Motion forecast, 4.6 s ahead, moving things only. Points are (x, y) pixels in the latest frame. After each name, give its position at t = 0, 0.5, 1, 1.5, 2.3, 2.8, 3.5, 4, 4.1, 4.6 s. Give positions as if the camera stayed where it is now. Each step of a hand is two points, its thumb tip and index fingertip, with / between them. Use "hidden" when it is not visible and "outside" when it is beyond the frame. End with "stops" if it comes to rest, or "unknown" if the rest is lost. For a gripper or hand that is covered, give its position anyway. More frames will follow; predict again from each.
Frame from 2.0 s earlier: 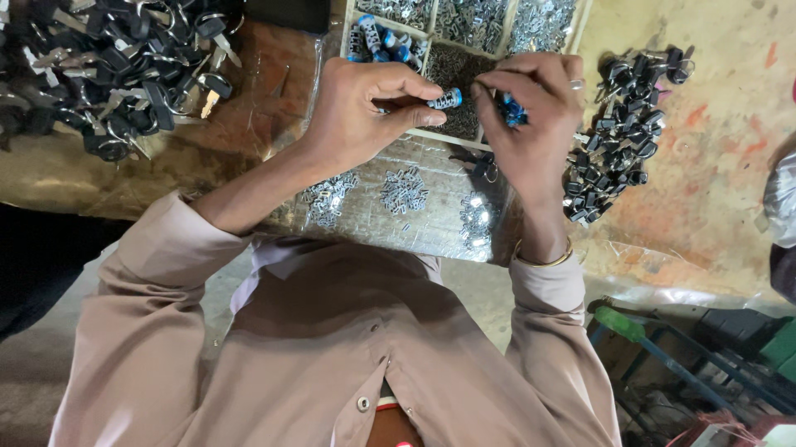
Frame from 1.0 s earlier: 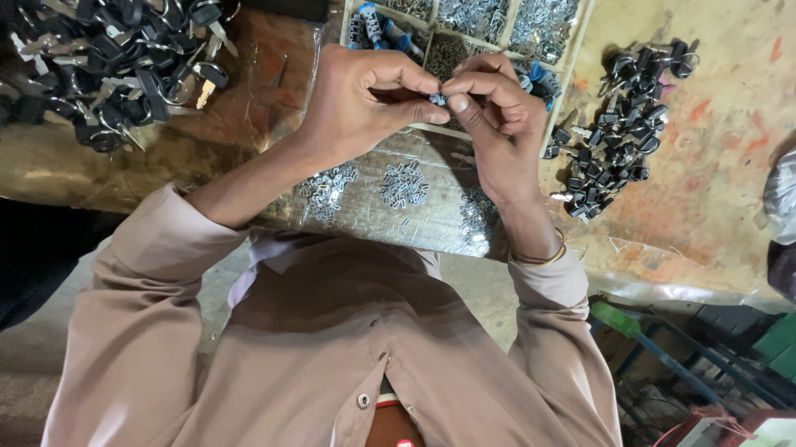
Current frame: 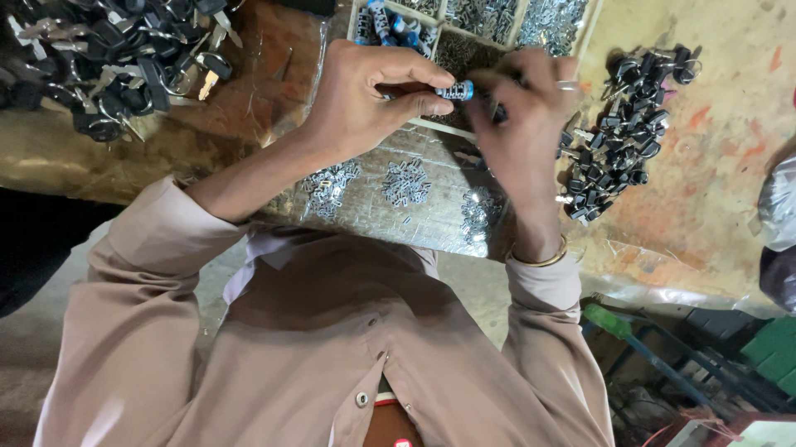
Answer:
right hand: (474, 93)/(479, 76) (474, 84)/(484, 78) (459, 98)/(465, 83) (457, 104)/(461, 91) (464, 97)/(467, 87) (472, 85)/(468, 68) (473, 92)/(477, 81) (470, 92)/(473, 80) (468, 94)/(472, 81) (512, 107)/(515, 78)

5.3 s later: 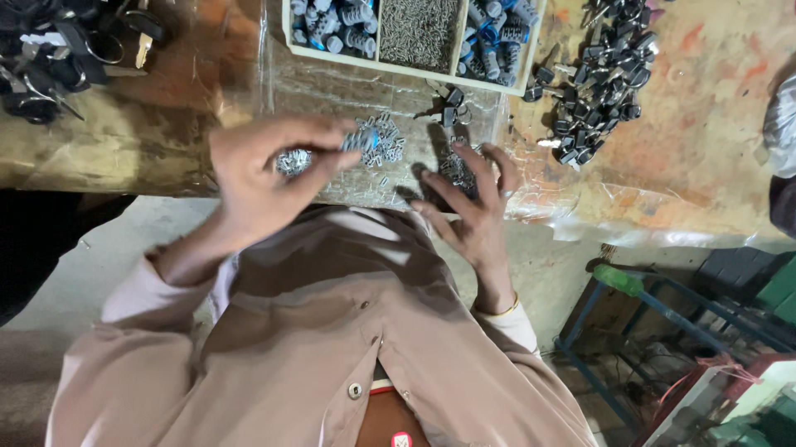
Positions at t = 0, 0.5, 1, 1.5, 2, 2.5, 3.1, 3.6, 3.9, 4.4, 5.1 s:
grey lock cylinder with blue end: (361, 140) (359, 202) (365, 196) (311, 190) (332, 196) (342, 194) (297, 185) (362, 192) (365, 192) (359, 195) (358, 193)
left hand: (351, 150)/(337, 135) (349, 212)/(346, 196) (352, 208)/(350, 191) (306, 205)/(296, 190) (329, 205)/(318, 190) (339, 208)/(329, 191) (299, 203)/(285, 191) (354, 206)/(348, 189) (350, 208)/(351, 195) (352, 207)/(343, 192) (352, 204)/(343, 188)
right hand: (415, 203)/(433, 173) (408, 225)/(406, 217) (379, 202)/(381, 179) (338, 201)/(326, 172) (362, 217)/(362, 209) (352, 203)/(361, 191) (342, 208)/(337, 195) (379, 206)/(379, 186) (371, 209)/(380, 185) (390, 209)/(390, 197) (385, 218)/(385, 212)

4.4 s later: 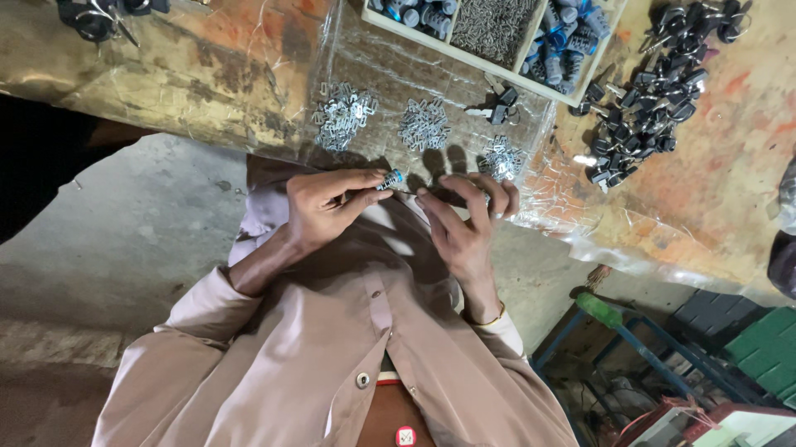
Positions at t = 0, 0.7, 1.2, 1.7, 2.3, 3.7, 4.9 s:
grey lock cylinder with blue end: (391, 181) (390, 179) (387, 179) (319, 165) (377, 174) (389, 176) (407, 183)
black-headed keys on a ring: (499, 107) (499, 107) (499, 107) (499, 107) (499, 107) (499, 107) (516, 125)
left hand: (380, 192)/(375, 175) (381, 190)/(376, 171) (374, 189)/(374, 176) (315, 180)/(304, 165) (371, 188)/(364, 168) (380, 190)/(374, 172) (401, 189)/(408, 173)
right hand: (419, 200)/(423, 188) (412, 209)/(415, 203) (392, 194)/(396, 182) (373, 187)/(379, 159) (395, 187)/(401, 182) (432, 176)/(434, 167) (502, 132)/(526, 118)

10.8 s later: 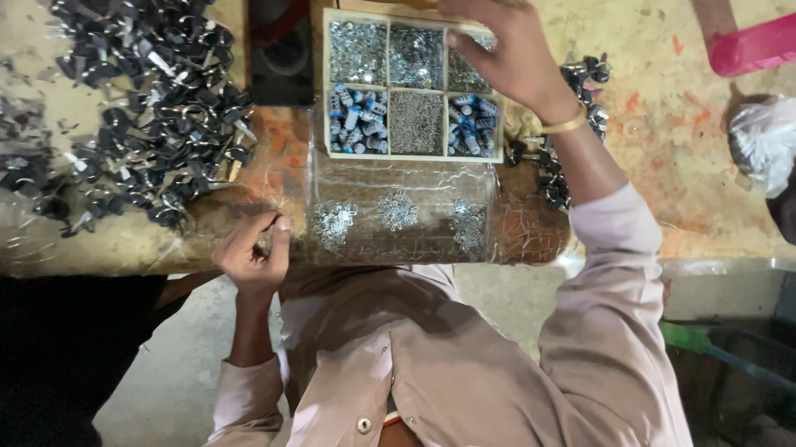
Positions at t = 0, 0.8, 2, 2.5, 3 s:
black-headed keys on a ring: hidden (542, 179) (480, 193) (445, 184) (450, 181)
left hand: (283, 220)/(277, 214) (441, 126)/(449, 116) unknown
right hand: (435, 32)/(436, 5) (531, 177)/(540, 159) (471, 199)/(490, 198) (454, 176)/(465, 166) (455, 156)/(452, 140)

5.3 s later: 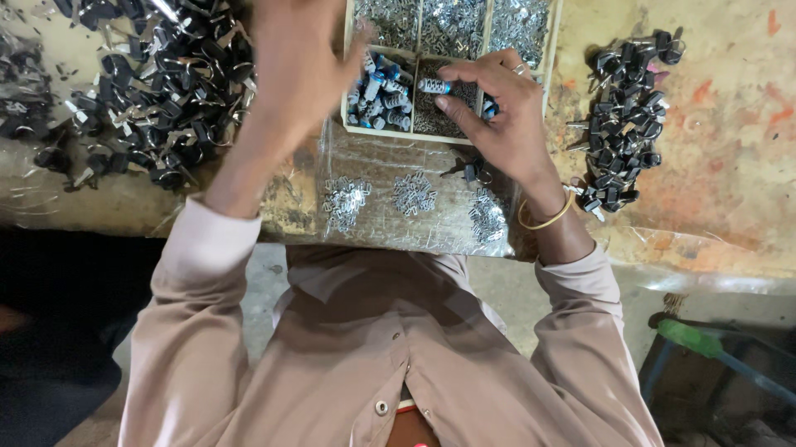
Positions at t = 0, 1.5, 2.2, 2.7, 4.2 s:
grey lock cylinder with blue end: (434, 86) (439, 101) (438, 109) (443, 99) (435, 108)
left hand: (401, 58)/(390, 25) (437, 112)/(434, 88) (436, 117)/(435, 99) (431, 113)/(431, 94) (436, 118)/(433, 95)
right hand: (441, 104)/(446, 74) (455, 99)/(457, 89) (452, 113)/(445, 101) (462, 110)/(457, 88) (448, 109)/(450, 99)

